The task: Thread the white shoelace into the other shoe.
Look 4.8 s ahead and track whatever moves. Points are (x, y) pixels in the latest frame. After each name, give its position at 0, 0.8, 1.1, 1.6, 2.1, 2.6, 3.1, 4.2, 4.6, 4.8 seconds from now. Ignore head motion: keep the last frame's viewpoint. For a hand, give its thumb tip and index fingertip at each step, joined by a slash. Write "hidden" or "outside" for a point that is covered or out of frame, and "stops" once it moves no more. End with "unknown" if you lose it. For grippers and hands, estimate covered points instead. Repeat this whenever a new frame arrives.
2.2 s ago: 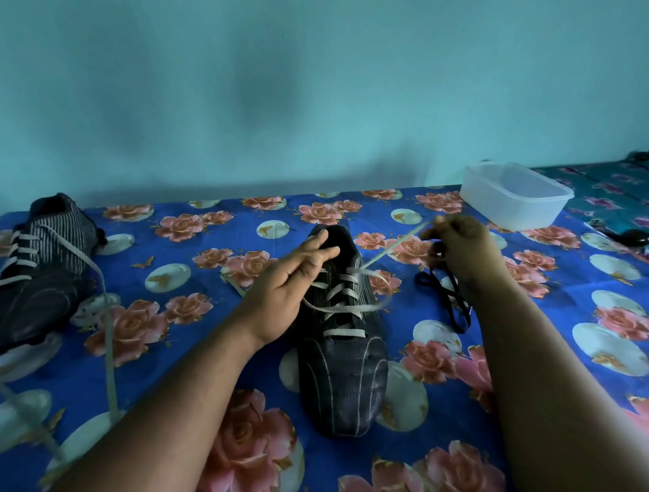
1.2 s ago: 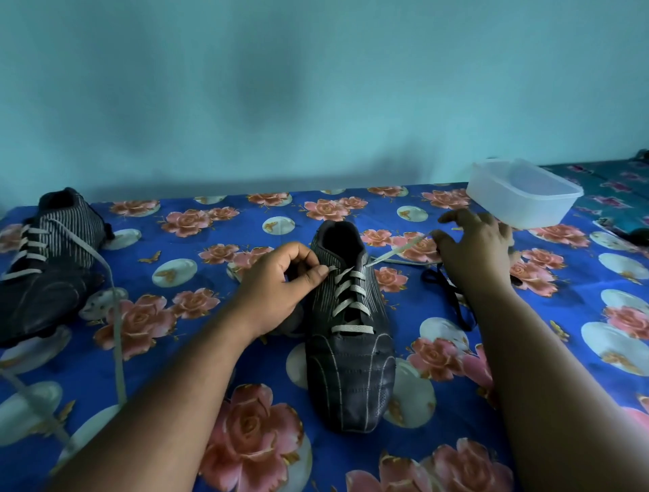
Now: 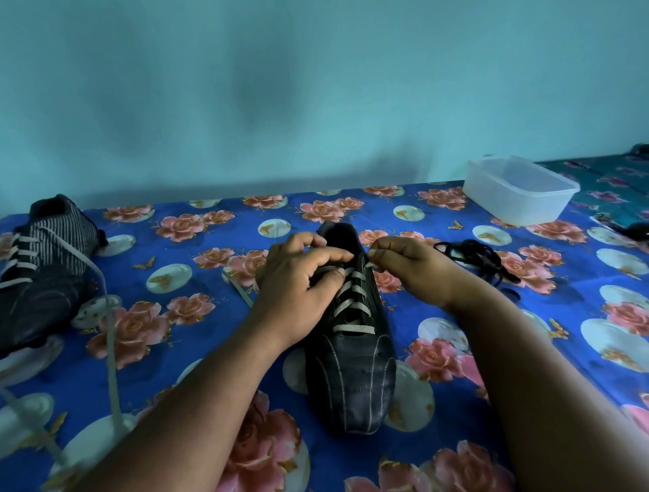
black shoe with white stitching: (350, 337) (345, 321) stops
black shoe with white stitching: (43, 274) (43, 274) (43, 274) (43, 274) (43, 274) (43, 274) (43, 274) (28, 271) (98, 298) (187, 316)
white shoelace: (353, 292) (352, 291) (350, 280) (352, 286) (354, 310) (356, 319) (358, 292) stops
left hand: (343, 267)/(350, 255) (318, 270)/(310, 278) (314, 252)/(306, 269) (311, 356)/(339, 366) outside outside (99, 489)/outside outside/(6, 305) (65, 342)/(75, 332) (157, 374)/(172, 357)
right hand: (367, 252)/(377, 273) (368, 261)/(374, 269) (379, 240)/(406, 257) (400, 343)/(393, 363) outside outside (164, 471)/outside (14, 289)/(71, 267) (81, 328)/(128, 296) (176, 351)/(209, 320)

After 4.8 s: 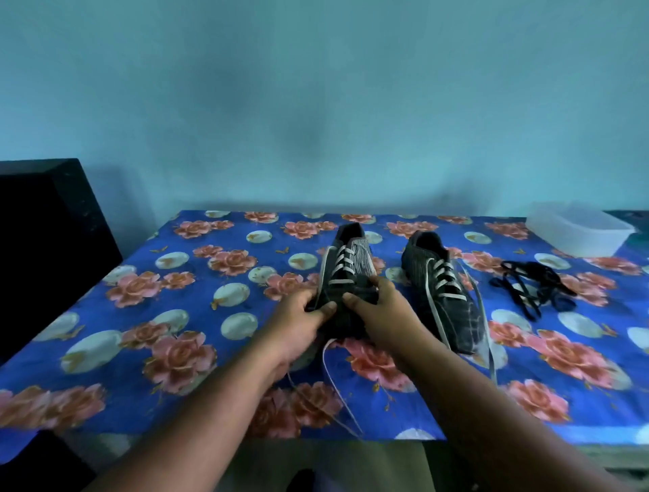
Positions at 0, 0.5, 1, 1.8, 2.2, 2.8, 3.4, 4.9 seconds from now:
black shoe with white stitching: (443, 291) (443, 291) (443, 291) (443, 291) (443, 291) (461, 295) (473, 303) (473, 303)
black shoe with white stitching: (347, 276) (391, 288) (398, 300) (398, 300) (398, 300) (408, 298) stops
white shoelace: (345, 264) (345, 264) (395, 291) (397, 312) (399, 289) (399, 289) (407, 305) (390, 290)
left hand: (333, 305)/(341, 298) (382, 322)/(377, 318) (373, 344)/(383, 354) (413, 463)/(429, 476) (388, 364)/(371, 336) (425, 353)/(396, 315) (410, 389)/(408, 381) (390, 314)/(378, 336)
right hand: (343, 294)/(359, 281) (399, 308)/(410, 307) (438, 306)/(440, 293) (429, 473)/(411, 448) (500, 365)/(496, 365) (471, 341)/(485, 320) (422, 390)/(432, 393) (394, 275)/(385, 273)

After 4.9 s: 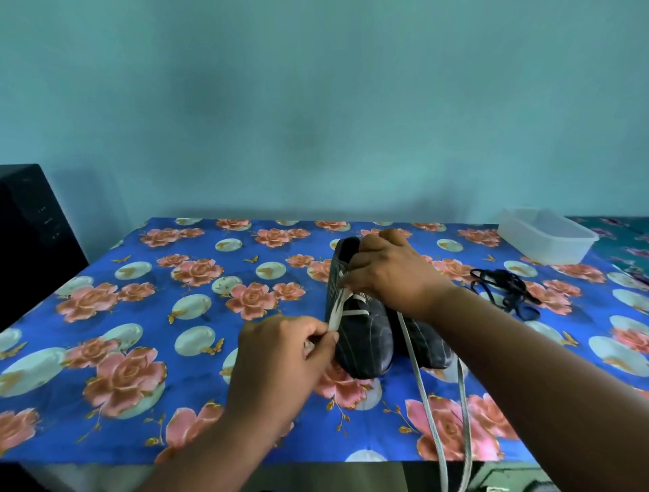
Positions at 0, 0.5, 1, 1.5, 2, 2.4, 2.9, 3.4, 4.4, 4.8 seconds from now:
white shoelace: (418, 375) (418, 375) (418, 375) (418, 375) (418, 375) (418, 375) (417, 320) (424, 322) (408, 292) (407, 285)
white shoelace: (343, 302) (350, 267) (353, 275) (354, 276) (373, 283) stops
left hand: (337, 329)/(324, 352) (338, 241)/(333, 247) (342, 252)/(334, 265) (334, 243)/(336, 255) (335, 241)/(324, 265) (420, 358)/(393, 373) (440, 415)/(428, 416) (443, 424)/(451, 439) (431, 315)/(418, 329) (409, 285)/(402, 285)
right hand: (352, 286)/(343, 283) (353, 244)/(361, 249) (359, 249)/(372, 260) (349, 251)/(363, 264) (389, 248)/(386, 257) (426, 376)/(465, 386) (445, 409)/(443, 428) (453, 425)/(456, 436) (430, 294)/(412, 268) (421, 271)/(412, 263)

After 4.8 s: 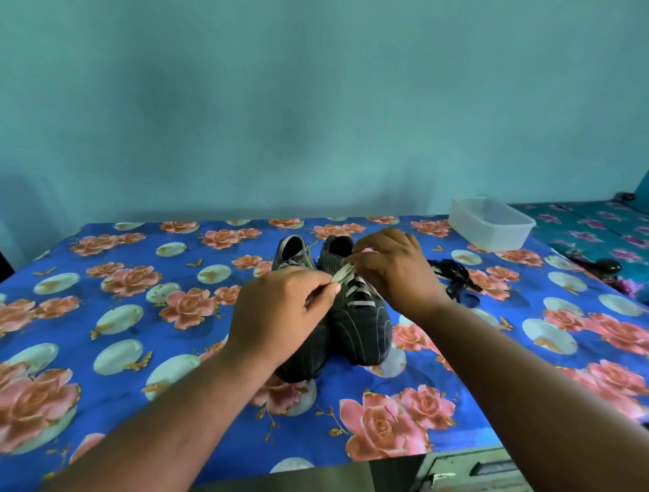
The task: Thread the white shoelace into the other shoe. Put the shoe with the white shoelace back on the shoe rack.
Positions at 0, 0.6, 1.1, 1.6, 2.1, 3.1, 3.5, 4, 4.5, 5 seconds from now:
black shoe with white stitching: (358, 309) (358, 309) (358, 309) (358, 309) (354, 304) (349, 292) (354, 249) (338, 179) (114, 186) outside
black shoe with white stitching: (299, 330) (299, 330) (299, 330) (299, 330) (294, 310) (299, 290) (308, 236) (286, 166) (18, 220) hidden
left hand: (334, 283)/(329, 283) (335, 244)/(333, 246) (334, 232)/(327, 232) (316, 326)/(275, 285) (335, 373)/(268, 303) (341, 351)/(272, 287) (348, 289)/(291, 244) (333, 199)/(265, 191) (108, 241)/outside unknown
right hand: (358, 267)/(348, 259) (350, 248)/(359, 247) (352, 228)/(355, 236) (354, 309)/(382, 282) (346, 359)/(379, 314) (336, 349)/(368, 293) (341, 303)/(376, 260) (328, 226)/(367, 200) (94, 220)/(174, 218) unknown

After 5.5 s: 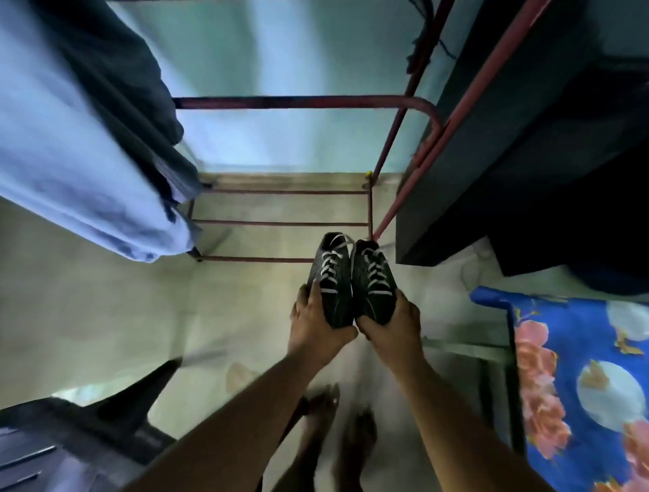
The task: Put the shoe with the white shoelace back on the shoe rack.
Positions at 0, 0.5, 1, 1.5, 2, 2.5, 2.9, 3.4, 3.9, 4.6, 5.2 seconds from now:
black shoe with white stitching: (373, 282) (353, 246) (356, 238) (352, 238) (351, 236) (351, 236) (351, 236) (351, 236) (351, 236) hidden hidden
black shoe with white stitching: (334, 279) (325, 244) (328, 234) (324, 233) (324, 234) (324, 234) (324, 234) (324, 234) (324, 234) hidden hidden
left hand: (356, 330)/(322, 280) (337, 279)/(314, 246) (337, 272)/(315, 241) (339, 263)/(315, 244) (344, 247)/(333, 236) (488, 270)/(422, 210) outside unknown
right hand: (357, 317)/(390, 287) (339, 272)/(364, 251) (339, 272)/(364, 249) (338, 263)/(362, 244) (366, 244)/(374, 240) (551, 259)/(548, 247) outside unknown

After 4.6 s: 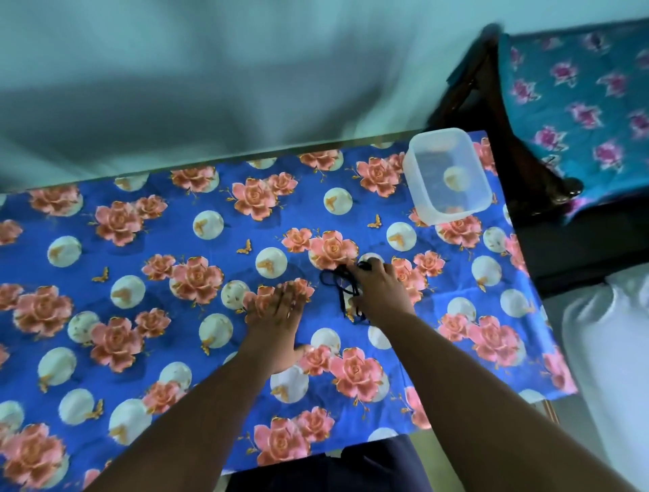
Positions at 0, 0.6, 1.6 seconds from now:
bunch of black shoelaces: (350, 284) (400, 234) (441, 188)
left hand: (311, 343)/(299, 290) (352, 310)/(330, 260) (381, 306)/(359, 254)
right hand: (357, 299)/(353, 264) (415, 218)/(413, 214) (416, 238)/(413, 234)

